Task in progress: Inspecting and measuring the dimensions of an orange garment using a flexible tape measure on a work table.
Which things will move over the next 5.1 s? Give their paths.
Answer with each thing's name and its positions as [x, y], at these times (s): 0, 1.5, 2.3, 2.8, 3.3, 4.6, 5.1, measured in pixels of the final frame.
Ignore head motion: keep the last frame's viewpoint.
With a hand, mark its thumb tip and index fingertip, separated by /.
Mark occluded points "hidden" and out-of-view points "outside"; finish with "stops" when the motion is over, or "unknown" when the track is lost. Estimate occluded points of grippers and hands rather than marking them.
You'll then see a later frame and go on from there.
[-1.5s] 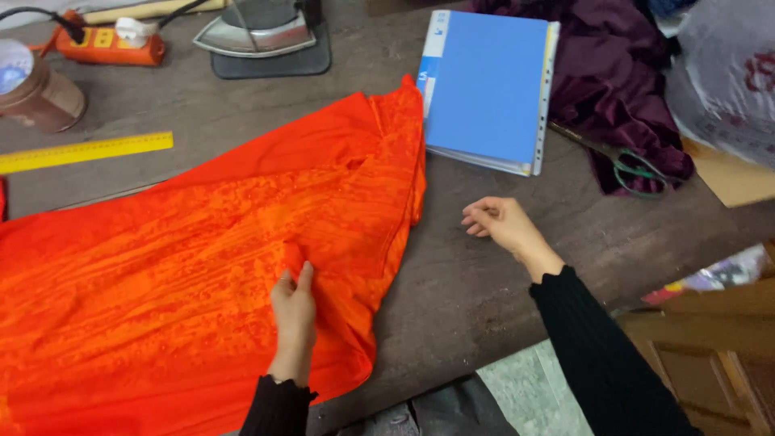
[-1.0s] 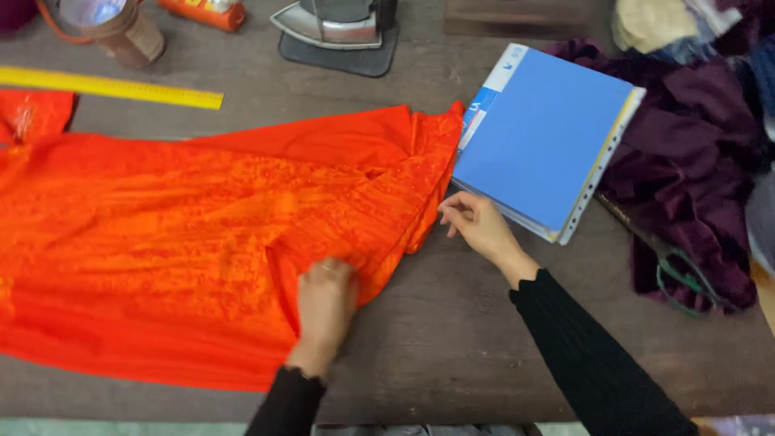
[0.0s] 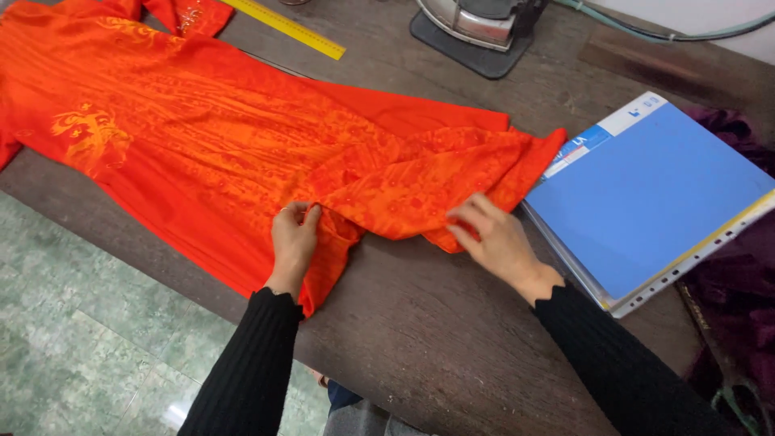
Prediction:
orange patterned dress: [224, 139] [212, 139] [189, 140] [202, 150] [200, 146] [208, 155] [206, 176]
left hand: [317, 209]/[315, 208] [271, 217]/[250, 210] [276, 317]/[284, 313] [323, 245]/[308, 230] [322, 264]/[324, 256] [413, 371]/[419, 367] [343, 310]/[349, 296]
right hand: [450, 231]/[448, 217] [480, 176]/[478, 162] [487, 210]/[488, 217] [424, 167]/[421, 149] [517, 265]/[516, 267] [370, 209]/[347, 187] [581, 329]/[577, 316]

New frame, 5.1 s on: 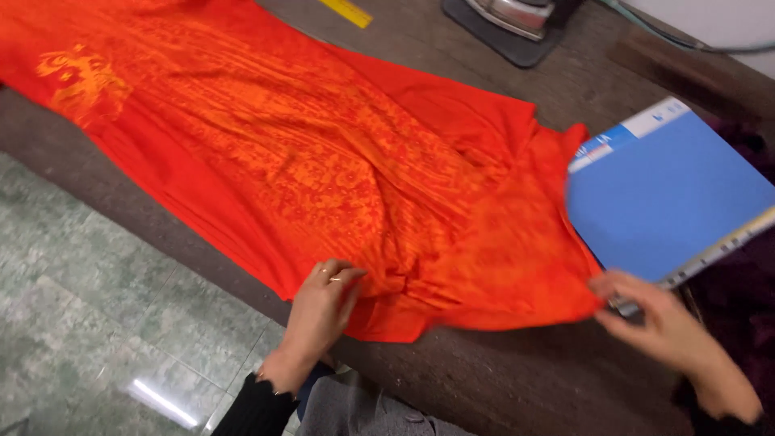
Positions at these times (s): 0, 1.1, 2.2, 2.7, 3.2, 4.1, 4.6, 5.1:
orange patterned dress: [230, 127] [209, 112] [274, 133] [269, 131] [265, 141] [295, 161] [280, 140] [273, 136]
left hand: [358, 285]/[364, 271] [302, 84]/[318, 93] [430, 258]/[441, 226] [351, 161]/[346, 146] [388, 207]/[398, 187] [390, 193]/[396, 191] [395, 213]/[407, 200] [408, 201]/[414, 198]
right hand: [597, 317]/[593, 304] [501, 238]/[496, 233] [600, 290]/[595, 289] [617, 372]/[634, 370] [557, 415]/[579, 401] [599, 352]/[621, 351] [644, 323]/[651, 320] [519, 303]/[509, 300]

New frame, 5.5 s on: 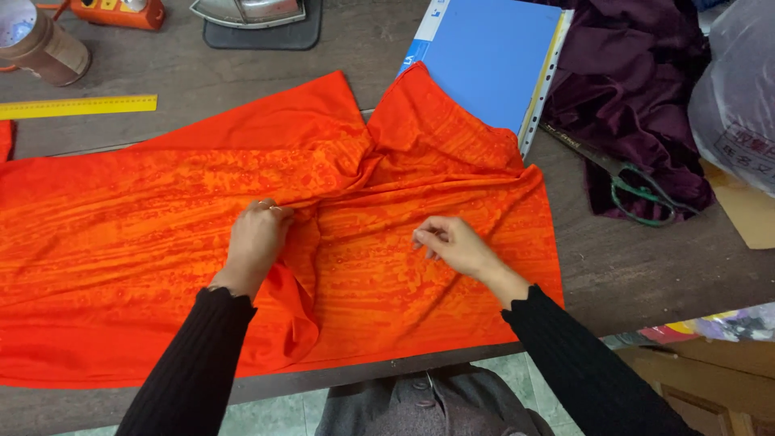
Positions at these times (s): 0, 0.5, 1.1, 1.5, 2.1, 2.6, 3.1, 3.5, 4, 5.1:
orange patterned dress: [139, 254] [140, 253] [171, 256] [188, 243] [185, 244] [183, 248] [187, 246] [184, 245] [195, 243] [185, 237]
left hand: [288, 221]/[288, 223] [344, 241]/[345, 211] [336, 260]/[340, 245] [336, 265]/[338, 250] [338, 266]/[337, 244] [344, 268]/[341, 246] [370, 343]/[364, 327] [367, 341]/[360, 336] [374, 277]/[372, 272] [321, 335]/[330, 325]
right hand: [419, 233]/[414, 238] [385, 201]/[364, 230] [537, 222]/[542, 218] [540, 249]/[539, 247] [492, 240]/[499, 233] [543, 241]/[544, 240] [538, 277]/[547, 285] [561, 275]/[564, 283] [527, 224]/[539, 209] [558, 317]/[565, 322]

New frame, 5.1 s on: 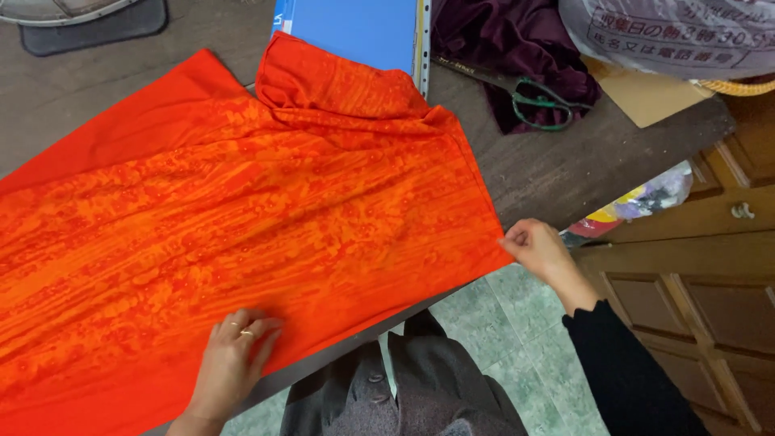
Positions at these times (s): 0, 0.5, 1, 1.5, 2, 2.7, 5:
orange patterned dress: [91, 285] [49, 306] [90, 300] [4, 349] stops
left hand: [274, 336]/[281, 323] [280, 370]/[275, 357] [283, 364]/[283, 362] [298, 319]/[301, 298] [312, 310]/[311, 287] outside unknown
right hand: [499, 241]/[507, 244] [507, 237]/[516, 239] [507, 240]/[511, 239] [496, 213]/[492, 213] [452, 218]/[450, 192] unknown

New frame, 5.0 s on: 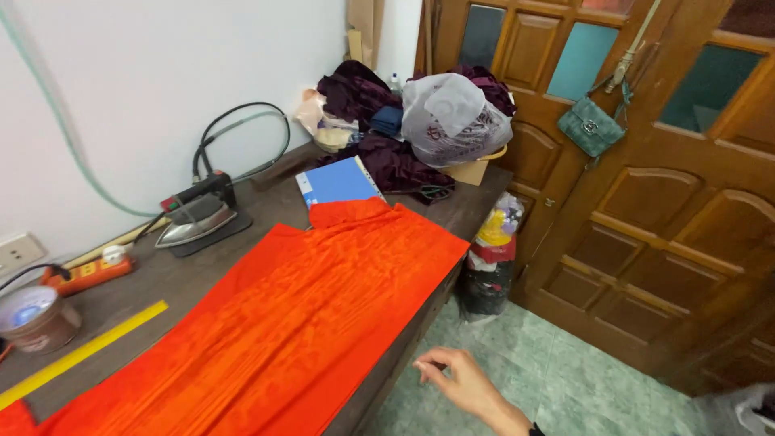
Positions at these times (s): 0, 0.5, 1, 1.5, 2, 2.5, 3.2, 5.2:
right hand: [417, 364]/[413, 377] [379, 343]/[380, 346] outside outside outside outside outside unknown

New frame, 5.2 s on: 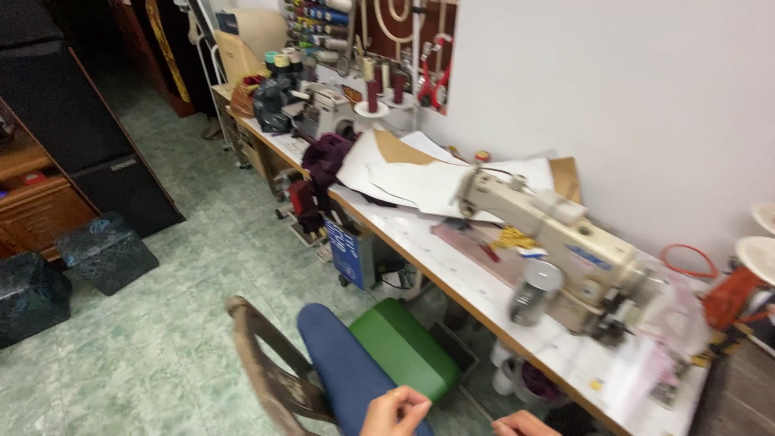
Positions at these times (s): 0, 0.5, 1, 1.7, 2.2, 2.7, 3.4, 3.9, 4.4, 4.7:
flexible yellow and white tape measure: hidden hidden hidden [452, 148] [452, 148] [450, 149] [458, 85] [405, 38] [472, 138] [401, 87]
right hand: [493, 419]/[492, 429] [305, 364]/[303, 371] [273, 277]/[276, 286] [318, 159]/[321, 163] [380, 137]/[383, 141] [445, 153]/[445, 156] [464, 71]/[464, 76] [416, 11]/[408, 10] [432, 91]/[455, 80] [414, 91]/[423, 97]

